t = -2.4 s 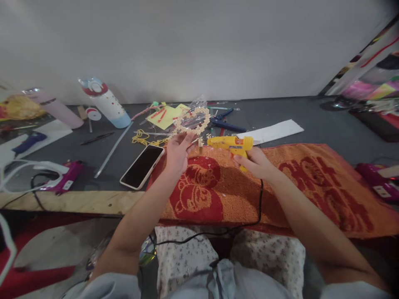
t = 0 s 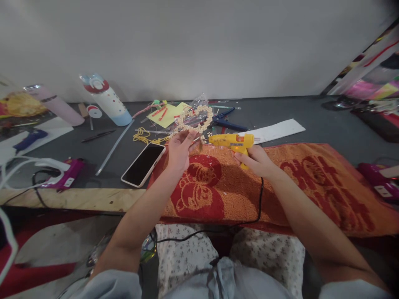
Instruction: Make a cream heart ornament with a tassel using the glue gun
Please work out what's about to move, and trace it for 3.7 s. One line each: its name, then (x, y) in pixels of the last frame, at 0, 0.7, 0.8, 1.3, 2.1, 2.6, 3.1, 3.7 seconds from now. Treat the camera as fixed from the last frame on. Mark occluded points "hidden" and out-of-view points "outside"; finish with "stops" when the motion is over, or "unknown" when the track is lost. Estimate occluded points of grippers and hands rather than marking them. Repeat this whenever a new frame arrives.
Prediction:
yellow glue gun: hidden (234, 145) (235, 145) (235, 141) (267, 129) (265, 136) (263, 145) (263, 145)

